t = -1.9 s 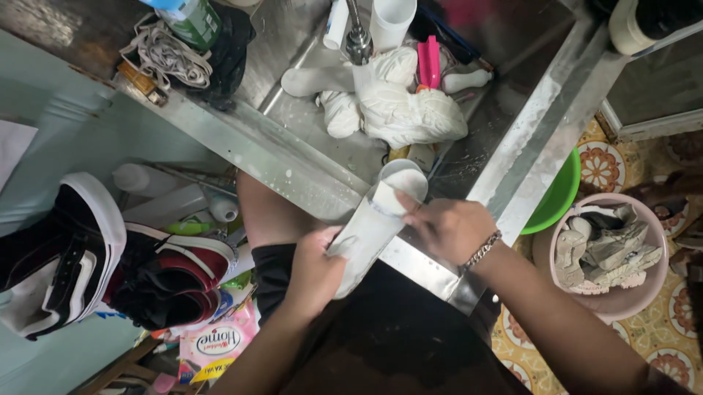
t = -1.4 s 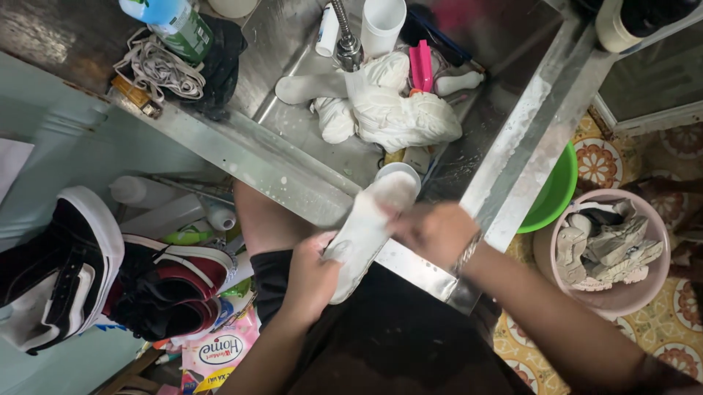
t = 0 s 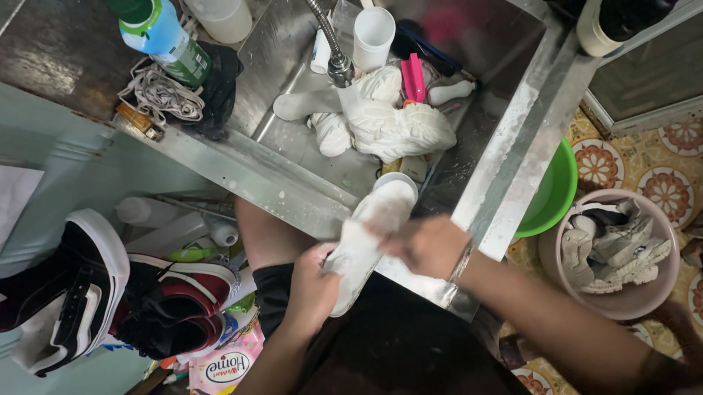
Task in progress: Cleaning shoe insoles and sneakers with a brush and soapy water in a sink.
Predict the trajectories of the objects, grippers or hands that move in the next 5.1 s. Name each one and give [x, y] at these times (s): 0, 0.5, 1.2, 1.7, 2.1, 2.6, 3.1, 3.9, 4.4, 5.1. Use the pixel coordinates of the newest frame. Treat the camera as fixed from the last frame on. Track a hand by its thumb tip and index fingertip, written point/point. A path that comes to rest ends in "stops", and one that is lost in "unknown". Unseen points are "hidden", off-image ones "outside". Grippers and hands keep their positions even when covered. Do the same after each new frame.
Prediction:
light grey shoe insole: [366, 244] [362, 265] [367, 254] [376, 240] [375, 242] [391, 169] [357, 131] [365, 85] [355, 115] [358, 140]
small white scrubbing sponge: [358, 235] [391, 211] [373, 235] [362, 259] [376, 237] hidden hidden hidden hidden hidden
left hand: [345, 267]/[355, 250] [337, 290]/[343, 271] [352, 273]/[356, 258] [362, 271]/[372, 254] [362, 265]/[373, 239] [387, 194]/[387, 170] [356, 155]/[357, 144] [342, 113]/[345, 112] [357, 126]/[359, 119] [360, 144]/[365, 150]
right hand: [393, 249]/[393, 242] [411, 238]/[396, 211] [396, 257]/[383, 231] [391, 278]/[373, 246] [410, 257]/[392, 240] [419, 148]/[420, 153] [371, 111]/[369, 100] [377, 62]/[372, 63] [362, 103]/[360, 90] [348, 97]/[346, 105]

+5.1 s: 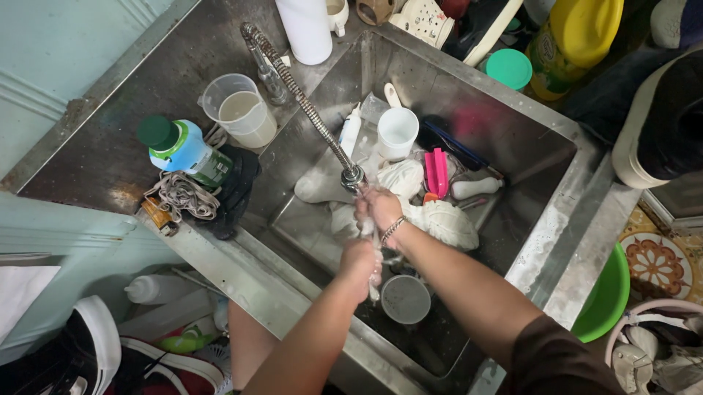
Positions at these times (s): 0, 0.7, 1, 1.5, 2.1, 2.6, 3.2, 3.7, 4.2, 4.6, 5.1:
light grey shoe insole: [369, 233] [366, 210] [374, 202] [371, 179] [364, 166] [361, 180] [375, 219] [378, 212] [370, 207] [372, 205] [373, 219]
left hand: [371, 237]/[375, 246] [367, 213]/[373, 213] [369, 208]/[376, 220] [372, 198]/[367, 187] [367, 173]/[365, 168] [364, 178]/[341, 174] [366, 171]/[370, 178] [360, 175]/[362, 182] [357, 163]/[358, 170] [362, 166]/[359, 168] [346, 162]/[355, 166]
right hand: [362, 188]/[359, 195] [372, 169]/[357, 188] [377, 164]/[360, 176] [380, 155]/[367, 166] [368, 166]/[356, 179] [361, 189]/[362, 182] [373, 209]/[365, 214] [370, 198]/[367, 224] [374, 179]/[357, 200] [369, 201]/[368, 212] [368, 205]/[372, 199]

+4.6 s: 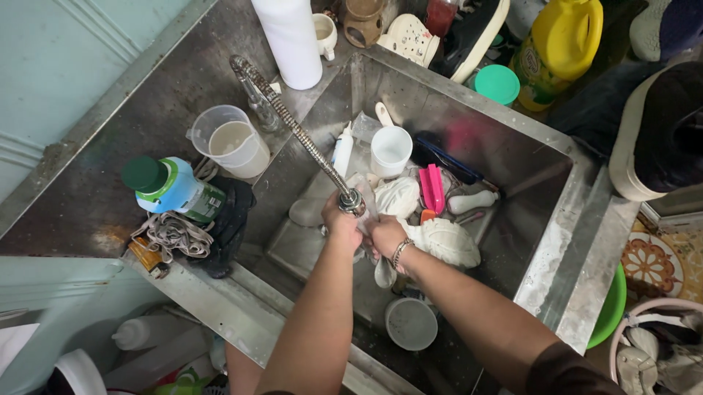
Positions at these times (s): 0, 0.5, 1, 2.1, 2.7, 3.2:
light grey shoe insole: [370, 227] [372, 241] [463, 203] [510, 183] [472, 185] [492, 186]
white chunky sneaker: [440, 241] [440, 241] [417, 243] [376, 206] [373, 220] [401, 219]
left hand: [358, 188]/[354, 190] [342, 184]/[350, 187] [421, 276]/[421, 217] [361, 249]/[370, 227] [350, 246]/[381, 228] [379, 241]/[395, 236]
right hand: [367, 224]/[367, 235] [366, 227]/[369, 221] [464, 195]/[468, 177] [517, 177]/[526, 165] [474, 184]/[477, 166] [489, 183]/[497, 173]

